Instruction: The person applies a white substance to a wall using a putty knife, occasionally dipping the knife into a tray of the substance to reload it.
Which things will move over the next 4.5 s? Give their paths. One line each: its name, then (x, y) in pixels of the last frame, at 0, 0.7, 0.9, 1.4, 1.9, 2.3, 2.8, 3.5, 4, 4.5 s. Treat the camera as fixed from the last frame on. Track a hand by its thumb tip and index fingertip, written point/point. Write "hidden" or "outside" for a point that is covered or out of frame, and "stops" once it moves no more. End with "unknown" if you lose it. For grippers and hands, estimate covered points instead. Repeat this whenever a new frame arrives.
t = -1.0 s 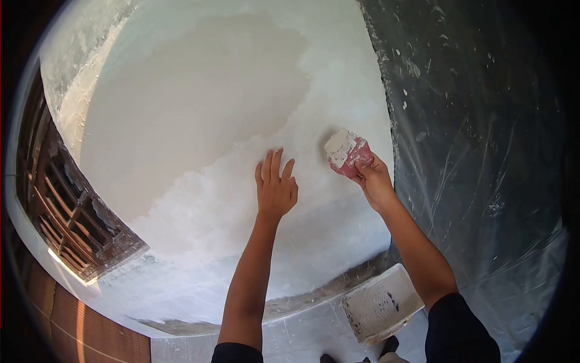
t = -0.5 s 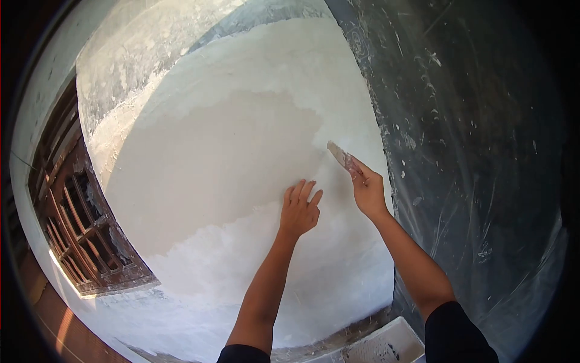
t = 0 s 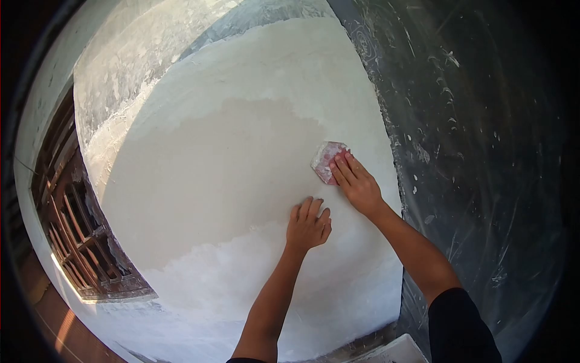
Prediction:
red plastic putty knife: (331, 162) (341, 146) (325, 153) (343, 127) (348, 138) (332, 146) (362, 139) (332, 140) (358, 127) (352, 128)
right hand: (343, 179)/(334, 163) (356, 140)/(347, 120) (337, 147)/(318, 123) (358, 128)/(351, 98) (362, 137)/(365, 110) (352, 144)/(355, 117) (367, 144)/(378, 120) (352, 132)/(345, 108) (367, 129)/(367, 105) (360, 130)/(357, 104)

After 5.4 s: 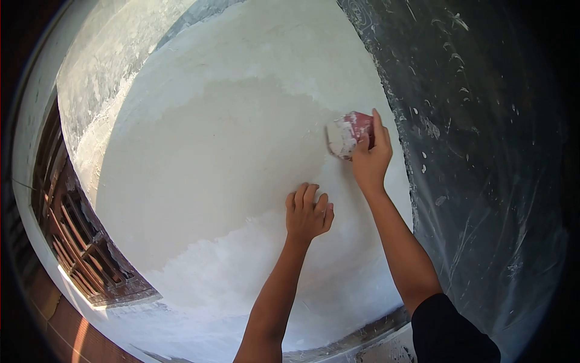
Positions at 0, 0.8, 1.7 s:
red plastic putty knife: (350, 135) (365, 127) (361, 114)
right hand: (361, 137)/(370, 111) (370, 131)/(383, 108) (374, 121)/(383, 95)

